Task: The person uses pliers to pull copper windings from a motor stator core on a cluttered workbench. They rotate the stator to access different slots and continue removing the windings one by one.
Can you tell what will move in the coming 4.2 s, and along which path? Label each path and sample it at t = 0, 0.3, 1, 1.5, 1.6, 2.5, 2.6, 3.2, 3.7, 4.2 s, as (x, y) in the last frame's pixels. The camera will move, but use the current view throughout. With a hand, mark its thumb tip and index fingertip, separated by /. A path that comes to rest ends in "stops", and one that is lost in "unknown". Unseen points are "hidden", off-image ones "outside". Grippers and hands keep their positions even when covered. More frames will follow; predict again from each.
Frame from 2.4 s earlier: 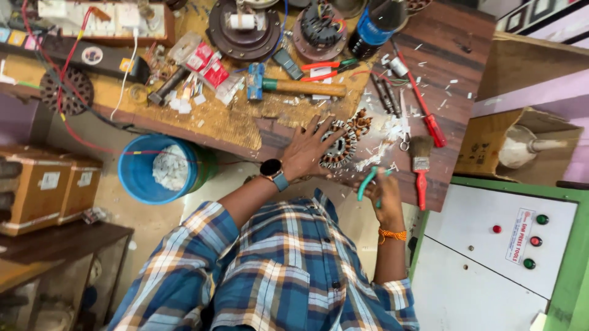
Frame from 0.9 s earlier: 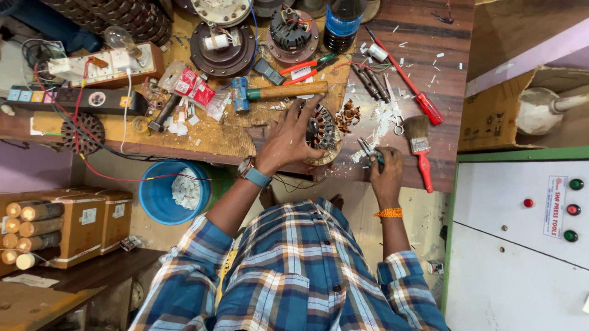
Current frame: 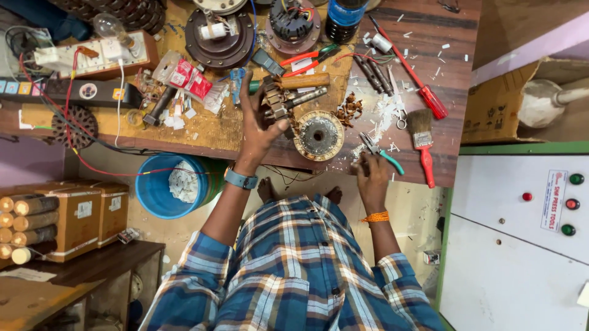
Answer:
motor stator with copper windings and shaft: (274, 104) (260, 119) (232, 147) (229, 158) (226, 159) (218, 175) (216, 177) (199, 183) (192, 183) (208, 193)
round cream spool-shaped stand: (318, 135) (318, 135) (318, 135) (318, 135) (318, 135) (322, 123) (313, 133) (294, 126) stops
left hand: (286, 122)/(247, 73) (259, 134)/(228, 89) (208, 168)/(221, 137) (202, 178)/(219, 148) (200, 179)/(218, 150) (192, 193)/(208, 167) (189, 194)/(207, 168) (168, 203)/(191, 175) (156, 198)/(184, 170) (175, 208)/(198, 180)
right hand: (355, 166)/(362, 155) (360, 159)/(364, 150) (342, 106)/(341, 99) (367, 103)/(365, 92) (347, 129)/(346, 117) (326, 140)/(328, 133) (316, 151)/(317, 144) (365, 142)/(361, 144) (348, 267)/(346, 263) (343, 263)/(340, 259)

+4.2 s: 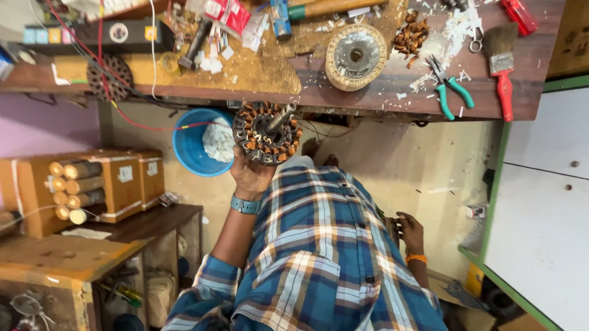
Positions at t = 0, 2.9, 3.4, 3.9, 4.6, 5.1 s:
motor stator with copper windings and shaft: (267, 132) (307, 138) (311, 143) (306, 96) (362, 47) (357, 44)
left hand: (235, 148)/(253, 120) (273, 136)/(293, 123) (272, 140)/(304, 128) (269, 99)/(301, 79) (324, 32)/(337, 31) (338, 53)/(325, 39)
right hand: (401, 212)/(396, 209) (446, 122)/(443, 121) (461, 87)/(457, 83) (370, 88)/(366, 64) (368, 38)/(375, 26) (369, 40)/(376, 27)

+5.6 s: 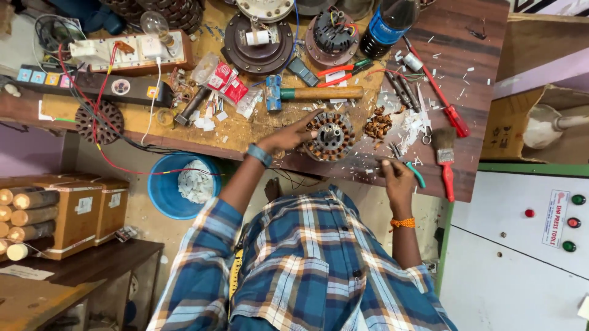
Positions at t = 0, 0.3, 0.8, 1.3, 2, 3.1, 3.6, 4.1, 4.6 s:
teal-handled pliers: (408, 165) (408, 165) (408, 165) (408, 165) (408, 165) (408, 165) (405, 165) (378, 169) (349, 169)
left hand: (323, 132)/(324, 105) (321, 136)/(340, 111) (319, 131)/(315, 106) (317, 125)/(321, 97) (307, 139)/(295, 114) (313, 132)/(299, 102) (323, 158)/(324, 147) (330, 156)/(335, 147) (329, 156)/(336, 147)
right hand: (384, 161)/(380, 159) (358, 147)/(356, 140) (345, 131)/(341, 119) (340, 134)/(343, 131) (344, 137)/(347, 130) (374, 160)/(372, 153) (395, 171)/(410, 152) (372, 183)/(384, 157) (359, 185)/(354, 159)

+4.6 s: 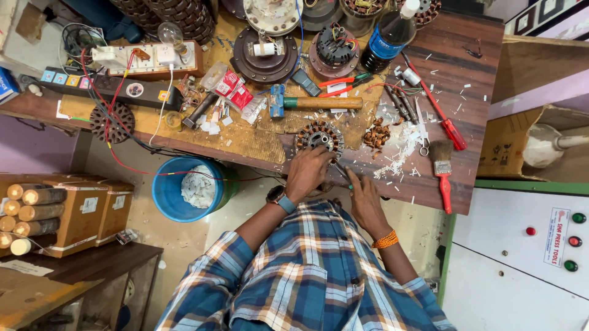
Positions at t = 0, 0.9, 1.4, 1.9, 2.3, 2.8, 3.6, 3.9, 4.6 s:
teal-handled pliers: (345, 177) (384, 171) (382, 179) (375, 178) (347, 188) (337, 176) (333, 194) (342, 184) (357, 186)
left hand: (325, 163)/(333, 154) (324, 171)/(328, 157) (322, 164)/(330, 159) (322, 167)/(328, 160) (322, 164)/(329, 160) (323, 159)/(327, 157) (303, 128)/(302, 124) (299, 127)/(304, 129) (319, 137)/(306, 121)
right hand: (354, 193)/(350, 167) (378, 168)/(378, 165) (377, 185)/(386, 167) (372, 185)/(379, 167) (349, 200)/(347, 177) (347, 198)/(347, 175) (336, 195)/(330, 188) (340, 198)/(346, 172) (363, 183)/(355, 179)

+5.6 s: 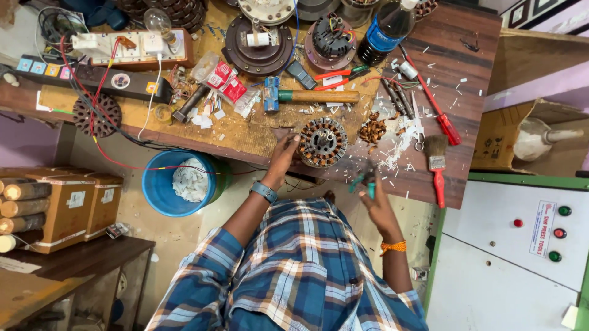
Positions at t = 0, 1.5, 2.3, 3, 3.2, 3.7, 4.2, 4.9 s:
teal-handled pliers: (367, 178) (358, 185) (373, 162) (367, 191) (351, 188) (341, 178) (337, 192) (338, 184)
left hand: (298, 137)/(299, 133) (318, 146)/(304, 113) (311, 142)/(306, 126) (304, 142)/(297, 132) (303, 144)/(301, 139) (310, 156)/(297, 139) (311, 161)/(298, 136) (307, 150)/(302, 126)
right hand: (360, 193)/(376, 168) (361, 184)/(354, 169) (380, 156)/(382, 148) (365, 201)/(375, 177) (345, 197)/(358, 170) (350, 206)/(345, 168) (326, 197)/(333, 186) (333, 196)/(344, 168)

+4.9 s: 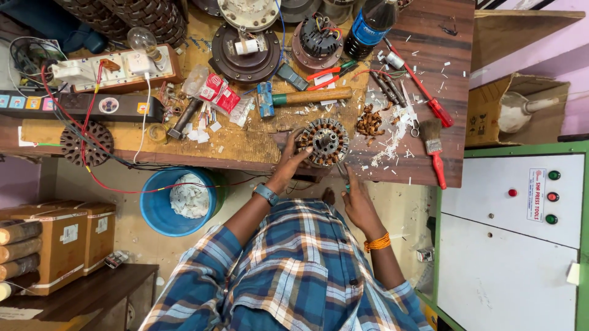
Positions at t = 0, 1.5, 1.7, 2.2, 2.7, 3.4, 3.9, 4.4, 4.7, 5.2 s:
teal-handled pliers: (345, 179) (373, 155) (378, 161) (355, 179) (358, 181) (346, 170) (349, 171) (357, 172) (383, 153) (382, 155)
left hand: (312, 150)/(302, 127) (324, 142)/(331, 130) (328, 142)/(331, 127) (334, 165)/(334, 149) (325, 157)/(335, 152) (321, 155)/(330, 150) (315, 155)/(317, 135) (317, 156)/(308, 125) (318, 153)/(325, 115) (328, 145)/(326, 122)
right hand: (342, 192)/(349, 163) (381, 139)/(377, 139) (380, 160)/(377, 155) (355, 185)/(358, 173) (353, 191)/(353, 185) (352, 195)/(353, 162) (354, 183)/(352, 162) (356, 164)/(347, 155) (373, 145)/(385, 138) (377, 155)/(381, 158)

